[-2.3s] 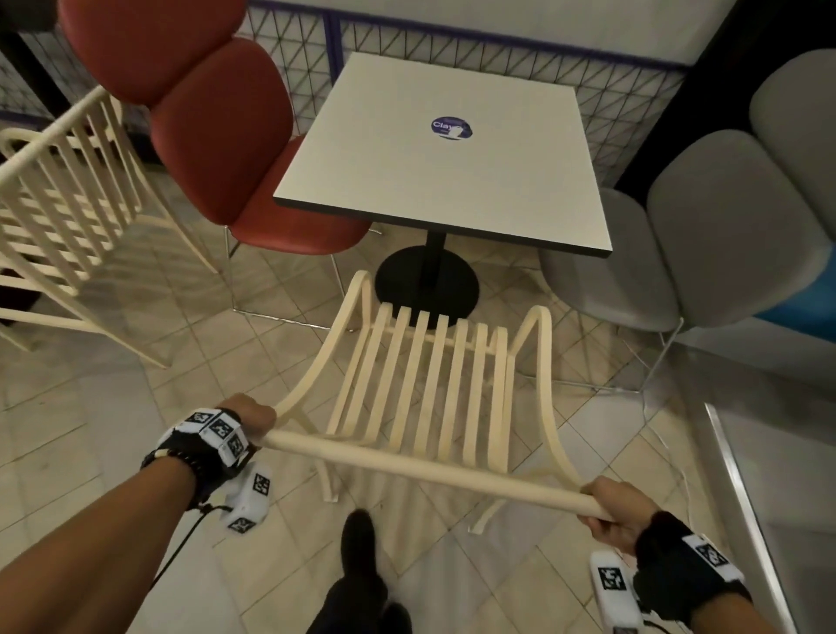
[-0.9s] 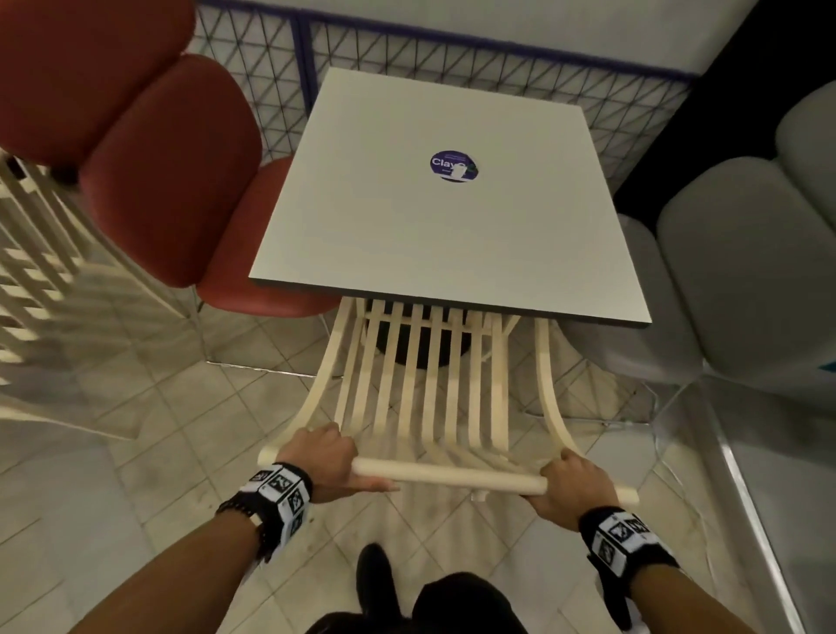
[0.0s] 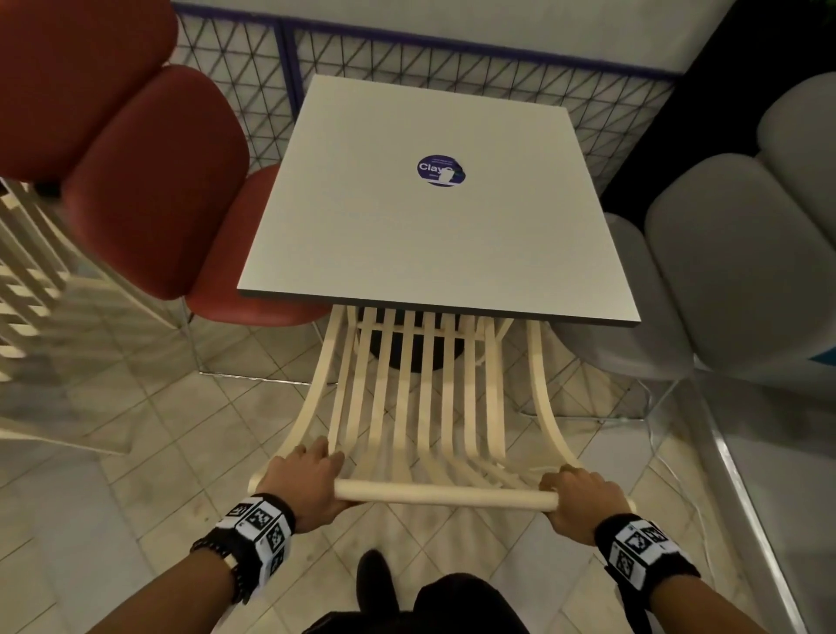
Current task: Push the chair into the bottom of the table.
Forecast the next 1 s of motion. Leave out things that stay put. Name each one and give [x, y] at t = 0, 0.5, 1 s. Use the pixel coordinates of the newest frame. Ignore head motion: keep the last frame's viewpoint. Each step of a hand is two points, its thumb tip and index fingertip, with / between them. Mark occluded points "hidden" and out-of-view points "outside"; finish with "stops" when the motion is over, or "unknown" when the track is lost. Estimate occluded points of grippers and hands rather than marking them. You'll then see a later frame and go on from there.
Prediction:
left hand: [366, 501]/[337, 471] [367, 465]/[339, 451] [367, 468]/[336, 450]
right hand: [544, 506]/[542, 498] [554, 477]/[556, 474] [552, 479]/[554, 475]

